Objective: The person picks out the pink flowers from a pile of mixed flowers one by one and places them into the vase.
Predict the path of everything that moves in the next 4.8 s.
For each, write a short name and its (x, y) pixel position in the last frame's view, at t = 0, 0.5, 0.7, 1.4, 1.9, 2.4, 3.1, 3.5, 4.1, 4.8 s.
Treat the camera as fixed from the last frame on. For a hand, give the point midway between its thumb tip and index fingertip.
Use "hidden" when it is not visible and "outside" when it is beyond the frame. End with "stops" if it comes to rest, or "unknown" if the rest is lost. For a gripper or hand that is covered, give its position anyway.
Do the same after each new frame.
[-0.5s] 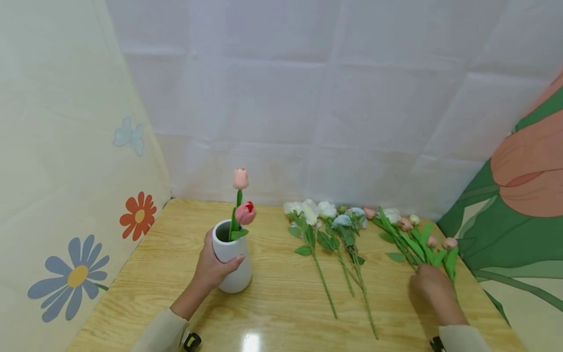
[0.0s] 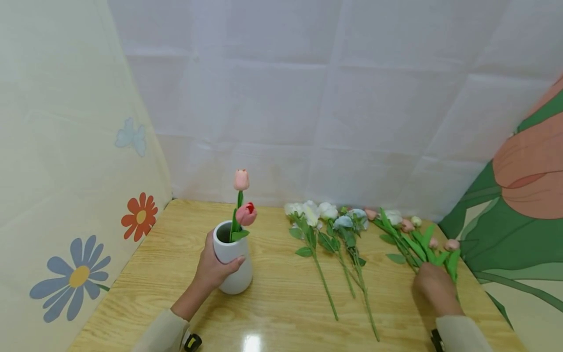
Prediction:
pink tulip: (395, 238) (393, 237) (393, 237) (394, 229) (394, 213) (393, 215) (377, 218) (348, 225) (341, 229) (341, 229)
white rose with leafy stem: (415, 257) (414, 256) (413, 256) (413, 252) (409, 242) (398, 245) (375, 249) (352, 254) (347, 256) (347, 256)

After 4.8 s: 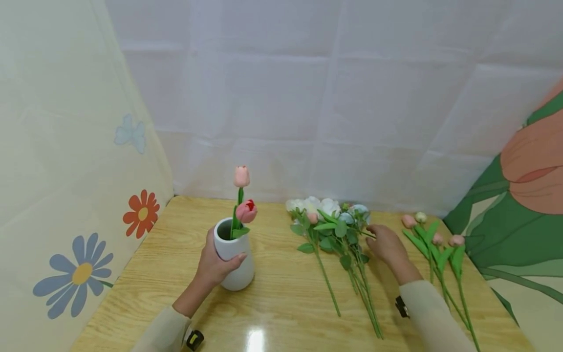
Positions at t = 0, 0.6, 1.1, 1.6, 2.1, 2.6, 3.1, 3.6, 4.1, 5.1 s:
pink tulip: (343, 226) (343, 225) (342, 221) (351, 211) (372, 202) (374, 204) (361, 199) (343, 196) (316, 190) (272, 179)
right hand: (379, 234) (376, 236) (377, 234) (379, 229) (382, 223) (371, 225) (355, 224) (336, 223) (307, 220) (258, 209)

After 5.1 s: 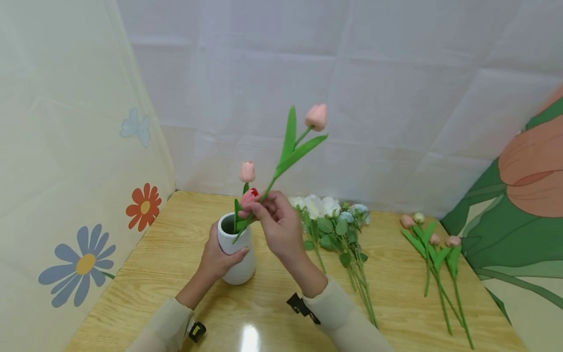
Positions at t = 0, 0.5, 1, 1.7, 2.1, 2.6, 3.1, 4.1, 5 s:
pink tulip: (276, 176) (274, 167) (257, 176) (245, 186) (245, 218) stops
right hand: (263, 205) (263, 194) (251, 204) (247, 215) (255, 221) (268, 238) (304, 236) (352, 240) (375, 246)

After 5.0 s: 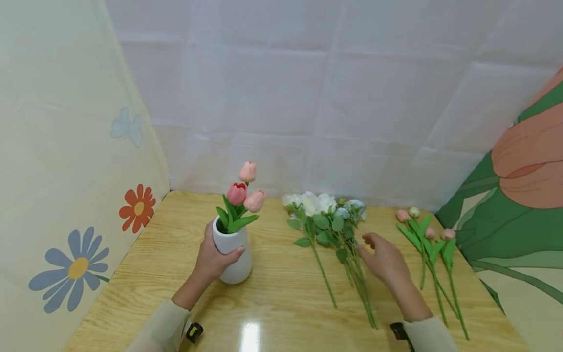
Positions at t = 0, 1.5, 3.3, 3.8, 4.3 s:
pink tulip: (434, 266) (434, 266) hidden hidden (448, 263)
right hand: (372, 242) (430, 262) unknown

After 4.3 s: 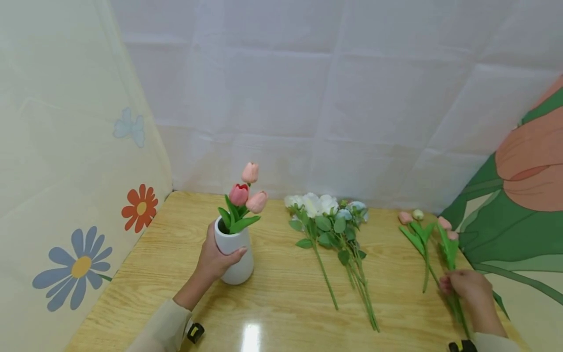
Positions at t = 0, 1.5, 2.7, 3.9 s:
pink tulip: (451, 265) (438, 230) (416, 224) (397, 214)
right hand: (458, 278) (443, 246) (419, 237) (399, 230)

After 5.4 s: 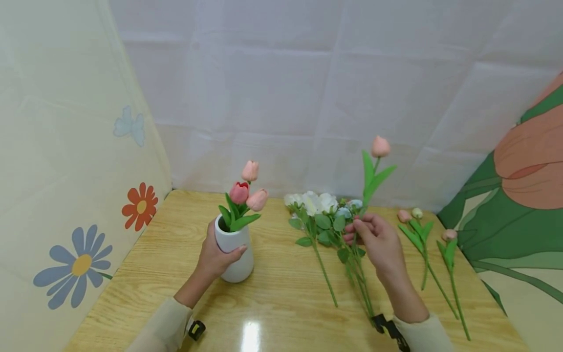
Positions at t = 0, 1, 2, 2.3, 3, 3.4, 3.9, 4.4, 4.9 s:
pink tulip: (366, 202) (342, 194) (310, 190) (299, 189) (282, 184) (271, 179) (270, 175) (256, 179) (245, 185)
right hand: (365, 221) (339, 216) (306, 213) (296, 212) (275, 203) (264, 198) (261, 193) (249, 197) (243, 204)

